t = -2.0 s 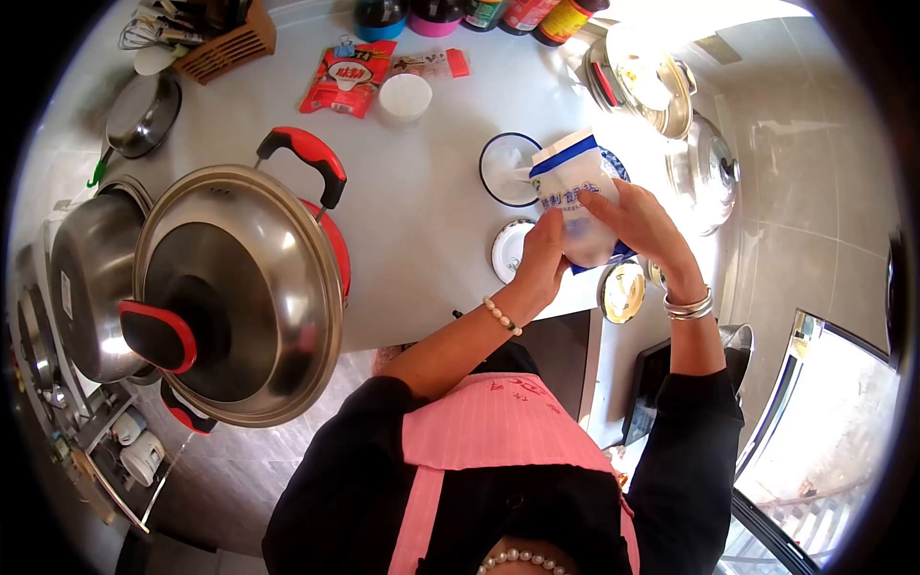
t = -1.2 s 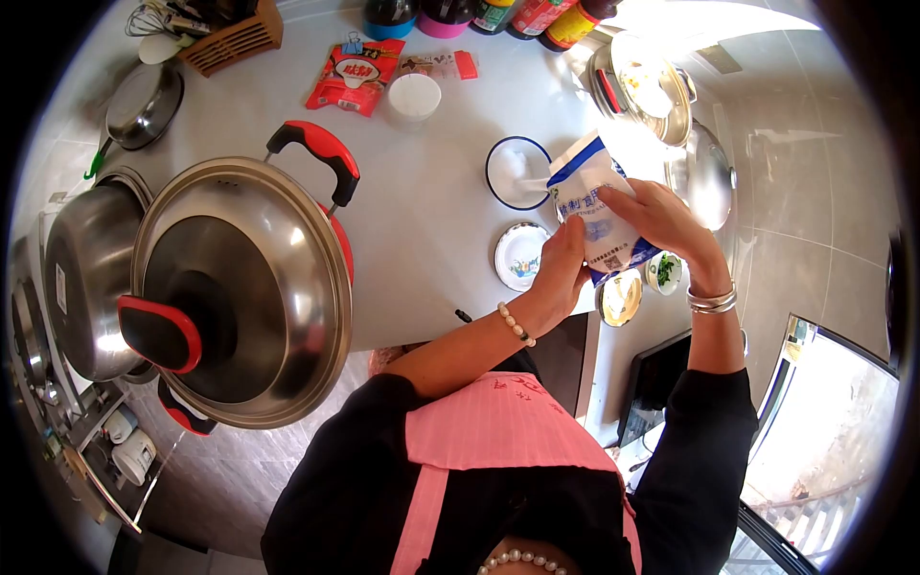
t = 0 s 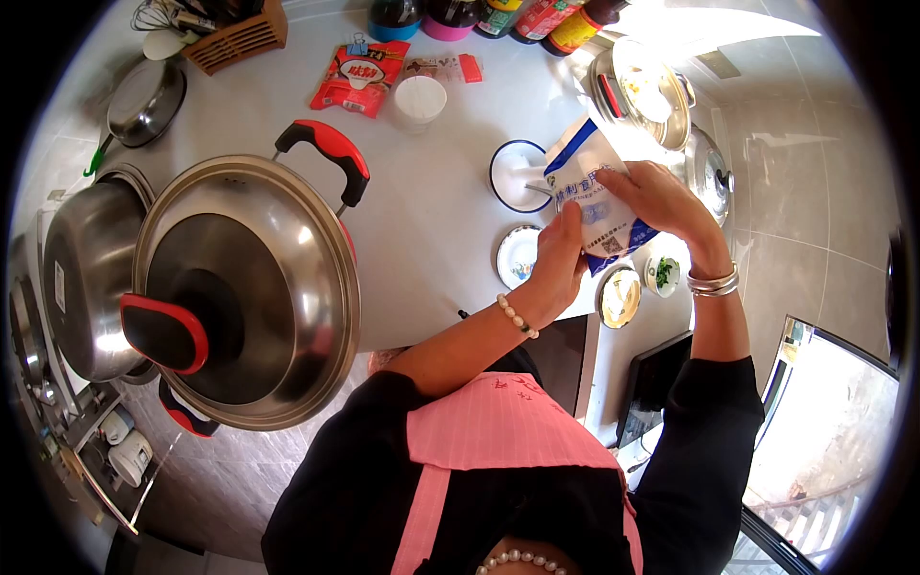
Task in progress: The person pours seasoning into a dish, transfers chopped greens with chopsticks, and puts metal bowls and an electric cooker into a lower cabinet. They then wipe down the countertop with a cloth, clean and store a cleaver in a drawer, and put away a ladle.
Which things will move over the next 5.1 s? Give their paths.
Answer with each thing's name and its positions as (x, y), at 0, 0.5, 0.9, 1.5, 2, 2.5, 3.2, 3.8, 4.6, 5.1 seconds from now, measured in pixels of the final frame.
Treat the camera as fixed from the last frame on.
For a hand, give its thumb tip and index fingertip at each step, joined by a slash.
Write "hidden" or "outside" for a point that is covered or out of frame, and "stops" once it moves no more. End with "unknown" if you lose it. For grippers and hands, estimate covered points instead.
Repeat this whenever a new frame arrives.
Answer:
white and blue salt bag: (595, 196) (597, 204) (600, 194) (598, 195) (598, 199) (596, 210) (579, 222) (603, 253) (589, 105) (535, 35)
right hand: (602, 179)/(614, 187) (603, 191)/(611, 198) (610, 180)/(616, 187) (607, 176)/(619, 188) (609, 183)/(616, 191) (613, 194)/(615, 199) (597, 232)/(587, 226) (647, 269)/(624, 233) (651, 100)/(643, 89) (629, 53)/(640, 44)

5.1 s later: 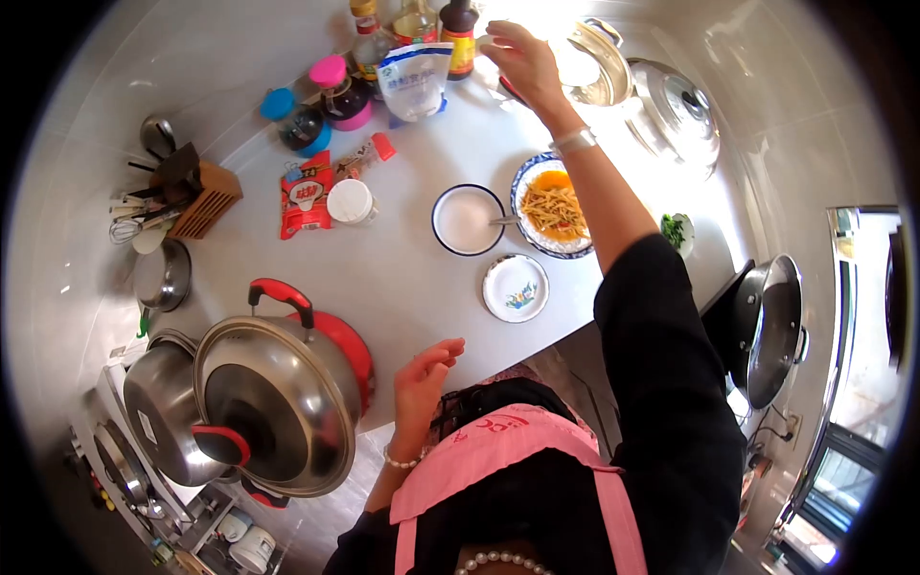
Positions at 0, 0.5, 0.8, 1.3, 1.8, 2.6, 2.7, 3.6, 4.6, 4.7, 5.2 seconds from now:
small white patterned saucer: (515, 287) (515, 287) (512, 279) (480, 248) (468, 216) stops
small white bowl: (677, 234) (677, 234) (677, 234) (677, 234) (677, 234) (677, 234) (675, 234) (681, 257) (694, 511) (694, 519) (702, 535)
pair of long black chopsticks: hidden hidden hidden hidden hidden (683, 505) (683, 505) (683, 505) (683, 506) (680, 506) (692, 565)
portion of chopped greens: (673, 231) (673, 231) (673, 231) (673, 231) (673, 231) (673, 231) (676, 232) (678, 254) (694, 506) (693, 515) (701, 532)
left hand: (442, 363)/(451, 350) (474, 353)/(487, 339) (518, 405)/(531, 393) (485, 425)/(498, 414) (483, 415)/(496, 402) (660, 220)/(653, 211) (662, 210)/(655, 208) (663, 239)/(663, 223) (692, 509)/(695, 481) (693, 516)/(696, 490) (705, 529)/(712, 513)
right hand: (484, 47)/(493, 28) (565, 320)/(563, 319) (542, 292)/(557, 292) (521, 274)/(529, 269) (499, 238)/(511, 243) (615, 459)/(607, 459) (624, 468)/(616, 466) (648, 547)/(648, 544) (675, 519)/(675, 520) (672, 518)/(672, 518) (696, 567)/(700, 565)

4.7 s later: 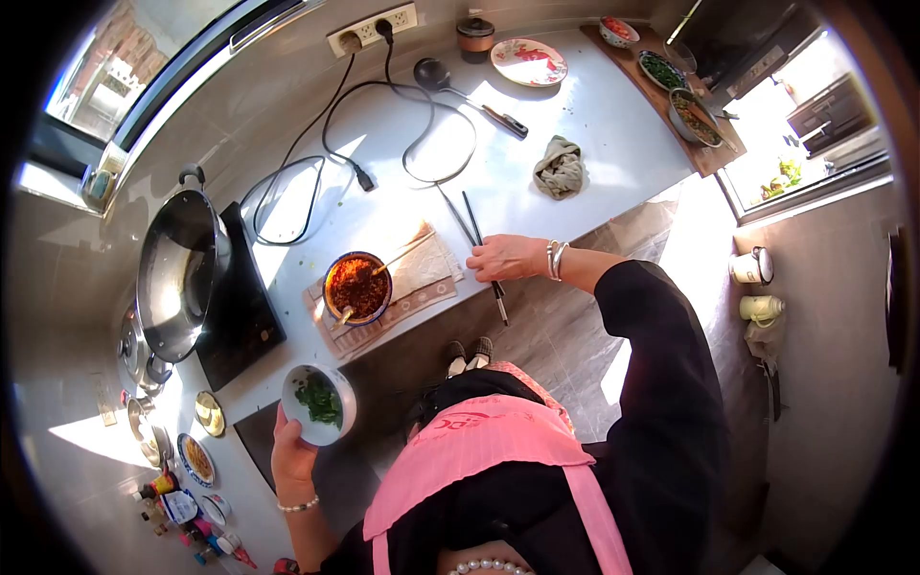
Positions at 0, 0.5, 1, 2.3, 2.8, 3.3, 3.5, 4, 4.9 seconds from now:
small white bowl: (318, 402) (400, 324) (659, 166) (671, 56) (675, 51) (663, 52) (665, 54) (667, 53) (673, 53)
pair of long black chopsticks: (479, 252) (586, 234) (768, 164) (707, 66) (705, 65) (714, 66) (711, 58) (706, 52) (705, 49)
portion of chopped greens: (318, 398) (401, 320) (654, 170) (669, 59) (684, 55) hidden hidden hidden hidden
left hand: (297, 422)/(295, 389) (367, 339)/(363, 300) (647, 154)/(636, 145) (667, 46)/(658, 46) (676, 44)/(663, 35) (658, 41)/(643, 38) (658, 42)/(644, 41) (659, 42)/(649, 41) (667, 41)/(656, 38)
right hand: (491, 274)/(494, 273) (582, 235)/(576, 223) (811, 178)/(791, 170) (706, 57)/(701, 57) (708, 58)/(703, 57) (719, 59)/(713, 59) (720, 50)/(713, 51) (709, 44)/(704, 45) (709, 44)/(705, 44)

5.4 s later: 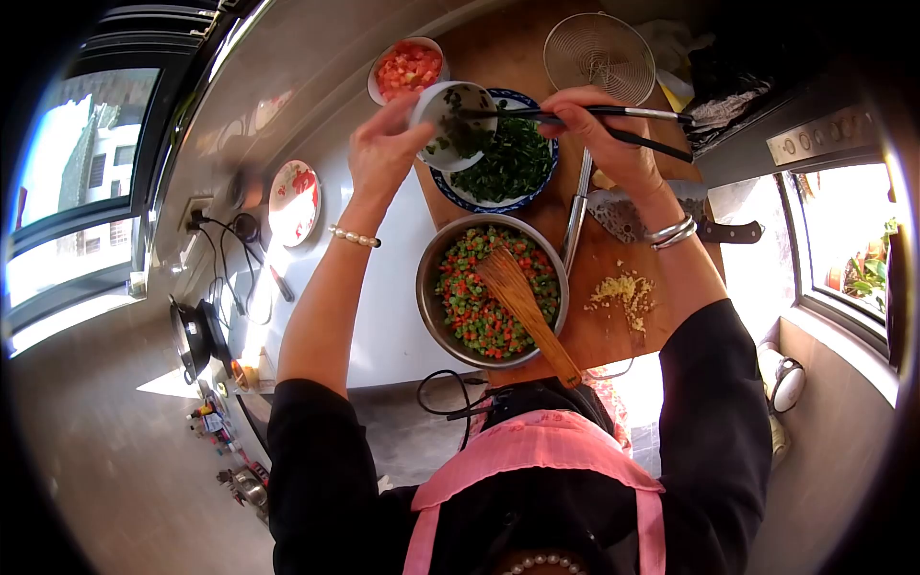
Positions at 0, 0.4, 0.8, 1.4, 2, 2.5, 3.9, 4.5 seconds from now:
pair of long black chopsticks: (579, 119) (595, 133) (586, 138) (578, 111) (578, 133) (579, 148) (615, 150) (622, 135)
left hand: (425, 125)/(417, 98) (429, 122)/(415, 93) (430, 122)/(416, 91) (405, 125)/(400, 96) (425, 129)/(416, 99) (449, 137)/(436, 107) (446, 131)/(430, 100) (434, 129)/(417, 102)
right hand: (566, 112)/(552, 107) (553, 130)/(548, 124) (543, 131)/(542, 121) (549, 98)/(535, 92) (542, 122)/(536, 123) (545, 143)/(539, 135) (582, 141)/(575, 138) (602, 124)/(595, 113)

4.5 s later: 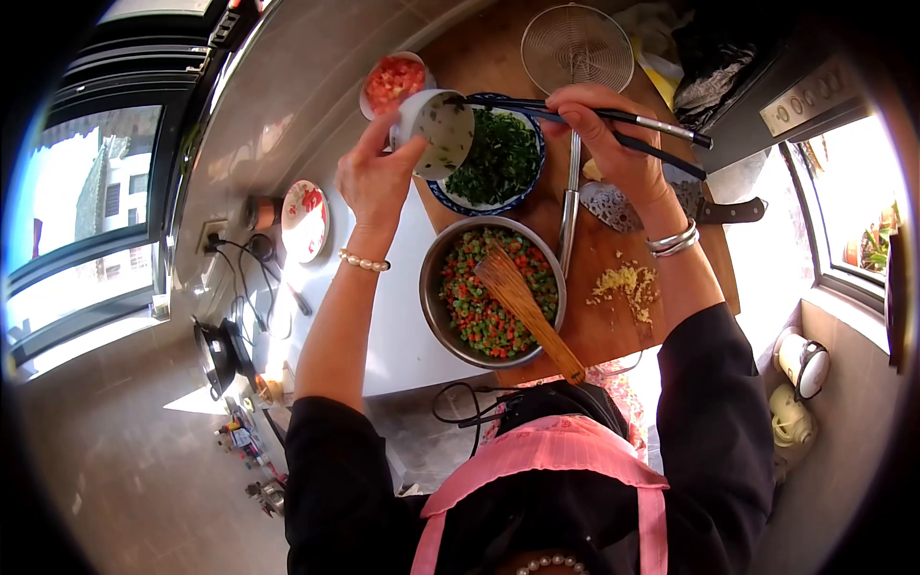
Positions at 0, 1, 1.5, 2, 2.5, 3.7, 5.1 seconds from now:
small white bowl: (434, 134) (423, 125) (417, 128) (373, 183) (353, 263) (362, 279) (589, 453)
pair of long black chopsticks: (586, 121) (569, 142) (580, 142) (619, 135) (571, 187) (550, 152) (644, 222)
left hand: (414, 140)/(395, 117) (402, 135)/(383, 118) (391, 136)/(377, 123) (339, 202)/(360, 196) (324, 285)/(346, 273) (338, 299)/(352, 292) (561, 458)/(564, 432)
right hand: (564, 113)/(556, 103) (548, 131)/(542, 131) (555, 137)/(551, 130) (640, 119)/(619, 116) (569, 189)/(547, 175) (559, 170)/(541, 154) (627, 232)/(609, 235)

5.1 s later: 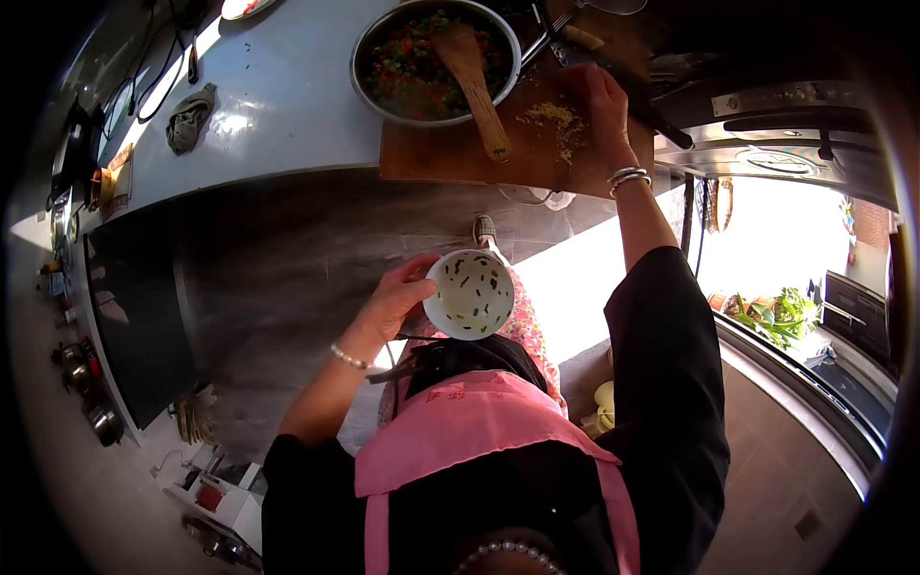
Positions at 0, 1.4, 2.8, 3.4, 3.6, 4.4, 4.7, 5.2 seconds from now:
small white bowl: (469, 293) (576, 217) (573, 218) (572, 228) (581, 244) (631, 167) (634, 140) (617, 146)
pile of minced ginger: (555, 124) (560, 147) hidden hidden (578, 247) (622, 168) (626, 143) (614, 159)
left hand: (434, 287)/(439, 261) (553, 223)/(536, 205) (545, 225)/(527, 209) (545, 233)/(532, 217) (547, 246)/(543, 235) (592, 171)/(578, 157) (597, 137)/(589, 134) (574, 231)/(570, 211)
right hand: (594, 67)/(571, 70) (626, 157)/(604, 159) (540, 140)/(526, 120) (608, 181)/(591, 176) (596, 247)/(583, 236) (712, 162)/(700, 141) (620, 39)/(617, 29) (618, 23)/(609, 22)

